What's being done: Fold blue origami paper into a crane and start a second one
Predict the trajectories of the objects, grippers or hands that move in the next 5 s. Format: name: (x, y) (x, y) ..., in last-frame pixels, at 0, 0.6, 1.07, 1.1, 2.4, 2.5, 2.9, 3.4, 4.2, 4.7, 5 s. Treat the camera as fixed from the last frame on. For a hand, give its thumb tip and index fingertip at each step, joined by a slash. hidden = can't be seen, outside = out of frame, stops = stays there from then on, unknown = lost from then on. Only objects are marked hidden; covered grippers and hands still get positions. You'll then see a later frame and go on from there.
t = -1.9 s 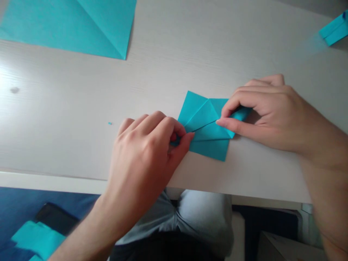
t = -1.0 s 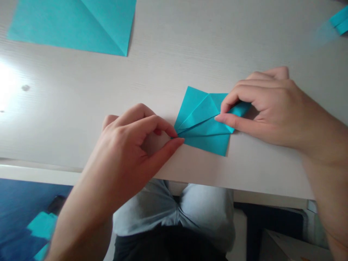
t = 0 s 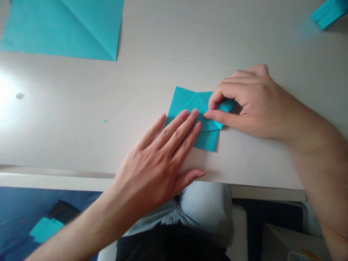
left hand: (200, 168)/(204, 126) (181, 171)/(177, 133) (189, 170)/(181, 135) (185, 169)/(182, 135) (215, 171)/(210, 135) (224, 175)/(212, 135) (217, 177)/(198, 130) (218, 176)/(193, 133) (218, 169)/(203, 133) (218, 162)/(213, 129) (220, 163)/(224, 132)
right hand: (208, 110)/(214, 115) (207, 112)/(213, 115) (205, 110)/(213, 114) (205, 111)/(213, 114) (202, 113)/(212, 115) (203, 113)/(211, 115) (203, 112)/(209, 115) (203, 110)/(212, 114) (210, 122)/(212, 104) (211, 116)/(211, 102) (216, 109)/(217, 100)

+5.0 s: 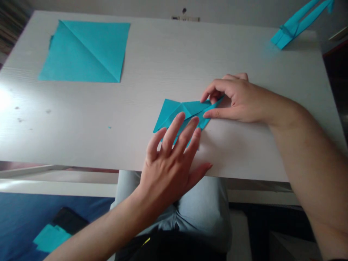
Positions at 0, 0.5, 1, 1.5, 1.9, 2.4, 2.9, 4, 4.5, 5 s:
left hand: (206, 160)/(205, 133) (211, 164)/(199, 134) (212, 168)/(203, 127) (209, 166)/(201, 129) (210, 164)/(200, 129) (209, 164)/(200, 128) (210, 162)/(203, 124) (209, 156)/(206, 121) (179, 170)/(177, 134) (177, 147)/(173, 115)
right hand: (200, 115)/(201, 107) (203, 108)/(214, 107) (204, 108)/(216, 105) (203, 106)/(218, 99) (209, 84)/(218, 86) (208, 99)/(211, 88) (198, 120)/(204, 81) (197, 126)/(189, 105) (194, 130)/(191, 102) (194, 129)/(192, 102)

